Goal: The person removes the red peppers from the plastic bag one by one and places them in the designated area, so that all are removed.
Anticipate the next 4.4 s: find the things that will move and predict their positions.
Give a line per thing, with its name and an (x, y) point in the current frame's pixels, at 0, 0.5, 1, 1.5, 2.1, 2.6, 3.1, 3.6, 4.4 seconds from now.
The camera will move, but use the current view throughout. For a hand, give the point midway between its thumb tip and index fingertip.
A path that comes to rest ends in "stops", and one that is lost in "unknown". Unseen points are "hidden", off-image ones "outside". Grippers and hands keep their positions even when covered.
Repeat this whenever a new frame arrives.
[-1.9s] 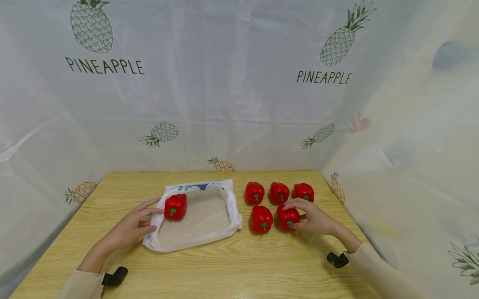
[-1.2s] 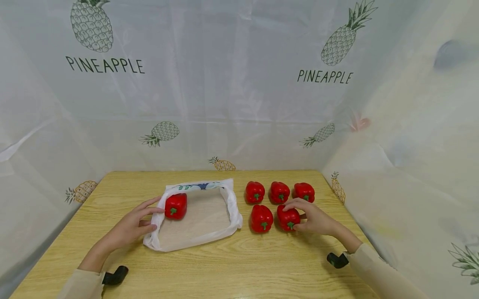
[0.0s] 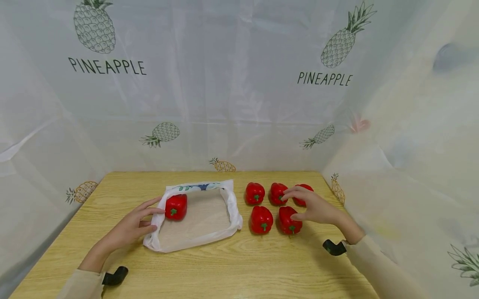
right hand: (289, 213) (268, 206) (244, 204) (218, 205) (196, 208) (183, 209) (176, 210) stops

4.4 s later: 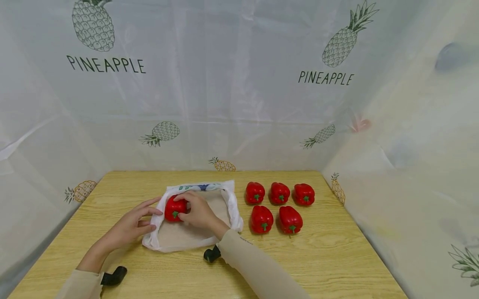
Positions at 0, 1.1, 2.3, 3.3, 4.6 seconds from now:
red bell pepper: (176, 209) (190, 212) (221, 202) (253, 197) (297, 197)
right hand: (174, 209) (188, 214) (223, 203) (255, 199) (303, 198)

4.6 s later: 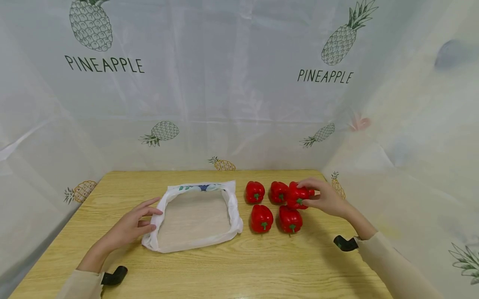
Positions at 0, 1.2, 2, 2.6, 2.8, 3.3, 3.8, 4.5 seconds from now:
red bell pepper: (297, 196) (315, 211) (315, 216) stops
right hand: (302, 197) (321, 213) (320, 218) (320, 219) (320, 219) (320, 220) (322, 220) (325, 217)

